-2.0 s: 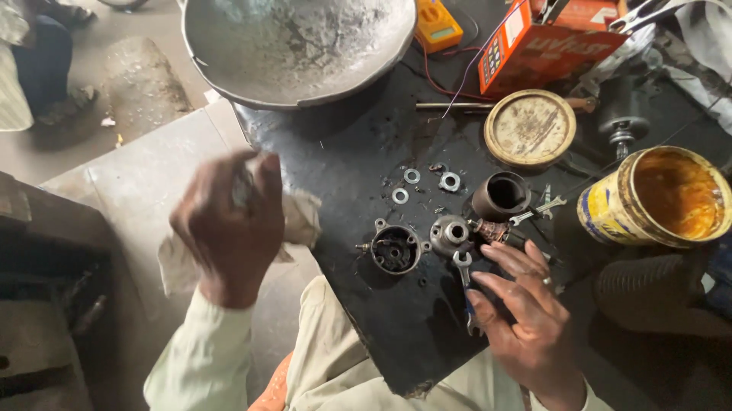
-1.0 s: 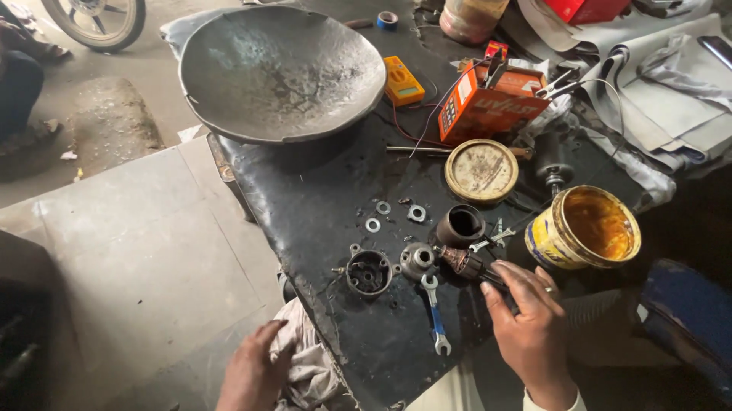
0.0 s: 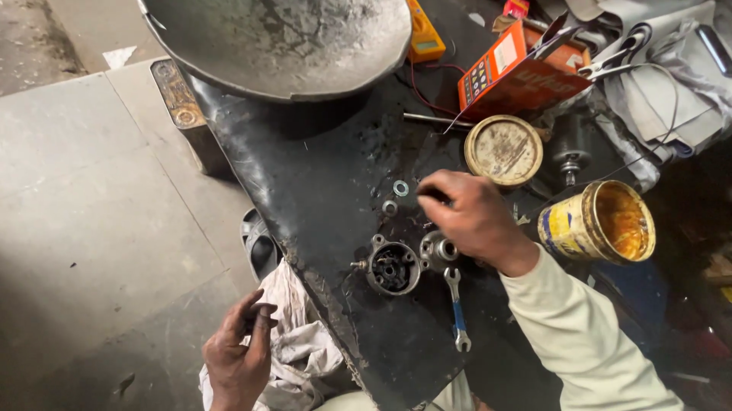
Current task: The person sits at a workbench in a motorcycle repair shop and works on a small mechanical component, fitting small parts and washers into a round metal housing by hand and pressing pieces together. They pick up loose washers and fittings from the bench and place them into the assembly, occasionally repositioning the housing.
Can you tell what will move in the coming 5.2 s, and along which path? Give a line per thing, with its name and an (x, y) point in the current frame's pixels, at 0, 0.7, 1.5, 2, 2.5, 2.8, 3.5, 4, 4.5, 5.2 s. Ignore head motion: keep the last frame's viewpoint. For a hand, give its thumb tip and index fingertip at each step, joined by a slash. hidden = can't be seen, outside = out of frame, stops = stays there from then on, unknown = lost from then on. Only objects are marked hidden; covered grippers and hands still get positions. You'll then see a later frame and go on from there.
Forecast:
small carbon brush with wire lead: (416, 182) (416, 182) (416, 182) (416, 182) (416, 182) (426, 166) (395, 385) (391, 343) (381, 329) (389, 338)
left hand: (266, 311)/(259, 292) (288, 315)/(283, 300) (396, 300)/(358, 227) (384, 287)/(356, 211) (383, 300)/(361, 216) (355, 299)/(322, 232) (399, 405)/(387, 401) (397, 379)/(407, 364) (387, 361)/(391, 349) (397, 375)/(395, 361)
right hand: (421, 199)/(422, 192) (465, 286)/(465, 274) (507, 280)/(519, 265) (534, 286)/(549, 272) (451, 187)/(452, 182) (438, 165)/(439, 164) (417, 407)/(413, 401) (416, 392)/(423, 382) (419, 366)/(414, 354) (412, 359)/(412, 349)

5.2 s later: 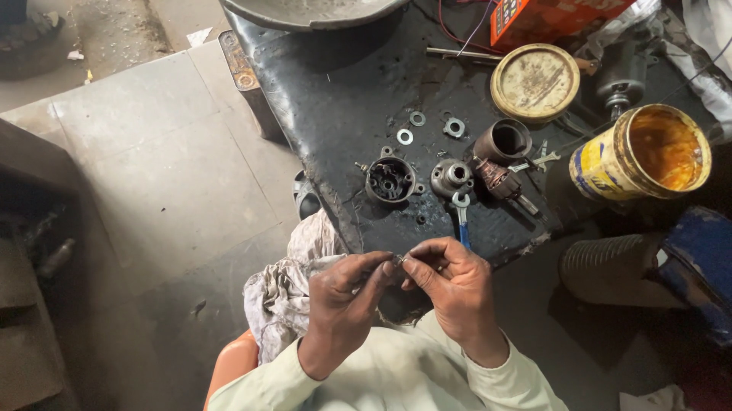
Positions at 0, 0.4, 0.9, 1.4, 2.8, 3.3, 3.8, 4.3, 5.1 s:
small carbon brush with wire lead: (398, 259) (396, 261) (397, 261) (406, 245) (405, 241) (405, 237) (400, 236) (378, 147) (354, 142)
left hand: (390, 268)/(390, 258) (385, 274)/(381, 243) (390, 274)/(376, 235) (400, 263)/(399, 246) (393, 239)/(394, 229) (392, 232)/(392, 224) (388, 237)/(386, 231) (370, 143)/(365, 138) (350, 133)/(346, 130)
right hand: (410, 263)/(412, 256) (406, 266)/(408, 257) (407, 266)/(404, 254) (414, 251)/(411, 239) (415, 241)/(412, 232) (419, 237)/(416, 226) (454, 219)/(458, 206) (494, 198)/(519, 165) (488, 194)/(513, 161)

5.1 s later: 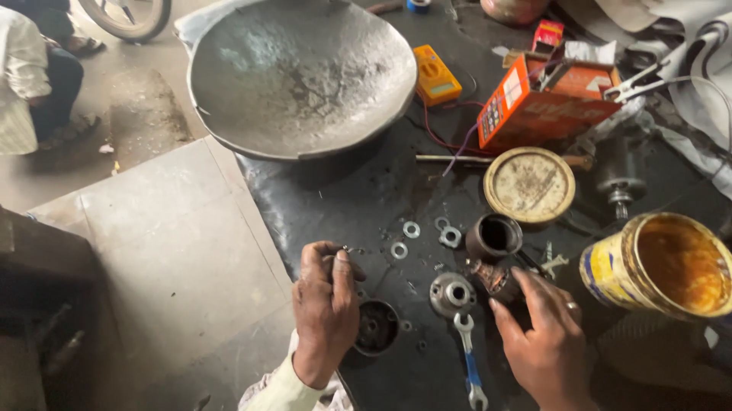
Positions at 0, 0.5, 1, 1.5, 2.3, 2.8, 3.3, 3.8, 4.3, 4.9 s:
dark cylindrical motor casing: (493, 237) (484, 234) (474, 230) (463, 226) (406, 171) (382, 182) stops
copper-wound armature: (495, 280) (495, 280) (495, 280) (495, 280) (495, 280) (495, 280) (495, 280) (475, 274) (502, 242) (501, 243)
silver domed end cap: (453, 295) (453, 295) (453, 295) (453, 295) (453, 295) (453, 295) (453, 295) (453, 295) (453, 295) (468, 272)
yellow grease tub: (660, 266) (660, 266) (660, 266) (660, 266) (660, 266) (660, 266) (646, 263) (639, 246) stops
large shallow metal pan: (302, 78) (302, 78) (295, 76) (271, 84) stops
small carbon brush with wire lead: (351, 249) (346, 230) (335, 233) (325, 235) (325, 236) (325, 244) (327, 246) (335, 248) (339, 245) (339, 243)
left hand: (342, 255)/(339, 249) (334, 234)/(337, 231) (327, 236)/(331, 229) (313, 242)/(317, 239) (313, 243)/(313, 240) (313, 250)/(313, 247) (314, 249)/(316, 247) (322, 251)/(325, 251) (330, 252)/(330, 248) (330, 248)/(330, 246)
right hand: (495, 304)/(518, 271) (399, 205)/(396, 155) (366, 184)/(350, 153) (454, 242)/(459, 190) (398, 191)/(399, 145) (494, 293)/(489, 255) (603, 289)/(704, 250) (473, 299)/(491, 262) (493, 256)/(517, 231) (467, 284)/(481, 263)

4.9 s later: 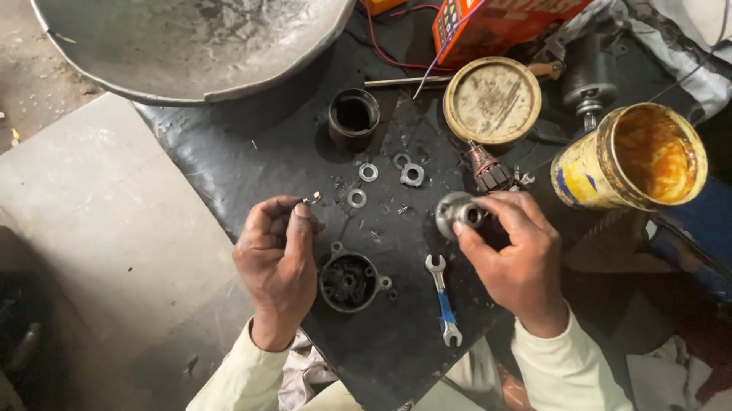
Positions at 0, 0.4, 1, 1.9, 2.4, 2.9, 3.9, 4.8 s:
silver domed end cap: (460, 215) hidden hidden (465, 234) stops
small carbon brush with wire lead: (311, 199) (336, 203) (349, 213) (354, 215) (353, 218) (355, 220) (354, 228) (348, 220)
left hand: (301, 206)/(300, 203) (324, 210)/(327, 206) (342, 219)/(343, 213) (343, 226)/(344, 214) (342, 229)/(342, 219) (345, 233)/(346, 219) (345, 240)/(348, 228) (335, 230)/(337, 220)
right hand: (459, 227)/(473, 202) (422, 220)/(422, 200) (389, 219)/(387, 204) (359, 222)/(360, 215) (361, 225)/(360, 217) (362, 225)/(361, 220) (363, 232)/(364, 227) (368, 225)/(370, 217)

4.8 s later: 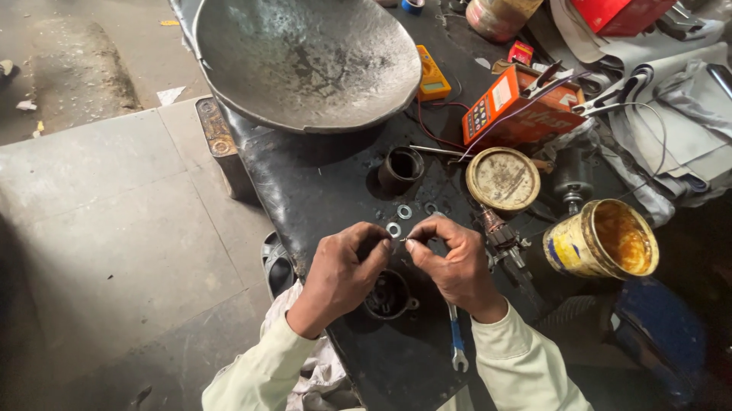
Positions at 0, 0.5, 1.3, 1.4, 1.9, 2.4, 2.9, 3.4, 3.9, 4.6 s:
small carbon brush with wire lead: (395, 239) (382, 234) (364, 228) (364, 228) (368, 233) (363, 223) (426, 288) (429, 305) (449, 319) (447, 334)
left hand: (386, 244)/(385, 238) (364, 232)/(365, 228) (338, 221)/(338, 212) (337, 229)/(337, 220) (362, 230)/(352, 224) (360, 224)/(356, 217) (413, 279)/(420, 271) (420, 300)/(416, 257) (430, 318)/(429, 273) (428, 335)/(430, 303)
right hand: (410, 245)/(411, 240) (445, 250)/(443, 244) (438, 265)/(442, 260) (440, 261)/(442, 256) (439, 238)/(442, 235) (460, 254)/(460, 245) (443, 296)/(440, 284) (447, 314)/(442, 303) (455, 317)/(442, 307) (442, 334)/(442, 321)

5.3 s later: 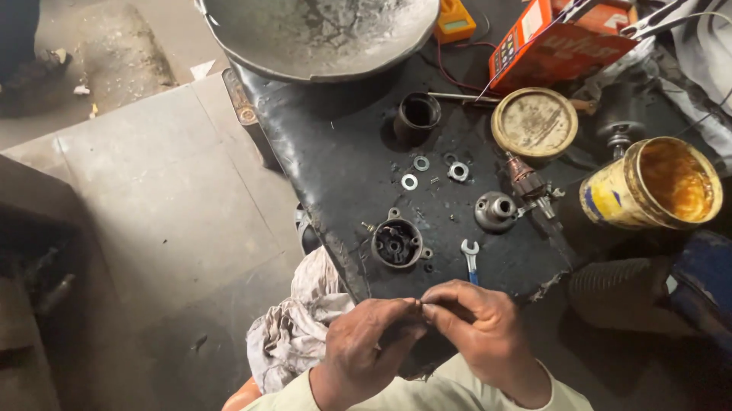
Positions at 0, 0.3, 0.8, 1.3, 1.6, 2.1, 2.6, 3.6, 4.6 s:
round metal brush housing: (397, 243) (397, 243) (386, 233) (386, 234) (389, 235) (385, 239) (385, 239) (385, 239) (402, 235)
small carbon brush with wire lead: (419, 303) (406, 277) (391, 245) (388, 246) (404, 245) (408, 255) (406, 261) (398, 235) hidden
left hand: (415, 327)/(413, 305) (391, 297)/(387, 278) (380, 265)/(366, 234) (390, 268)/(364, 227) (392, 275)/(366, 234) (397, 274)/(393, 257) (406, 282)/(399, 268) (383, 276)/(380, 262) (400, 275)/(358, 217)
right hand: (431, 310)/(426, 301) (414, 277)/(417, 266) (398, 243)/(397, 238) (391, 245)/(393, 237) (412, 241)/(409, 241) (422, 251)/(416, 251) (418, 253)/(415, 250) (413, 244)/(410, 236) (495, 234)/(492, 219)

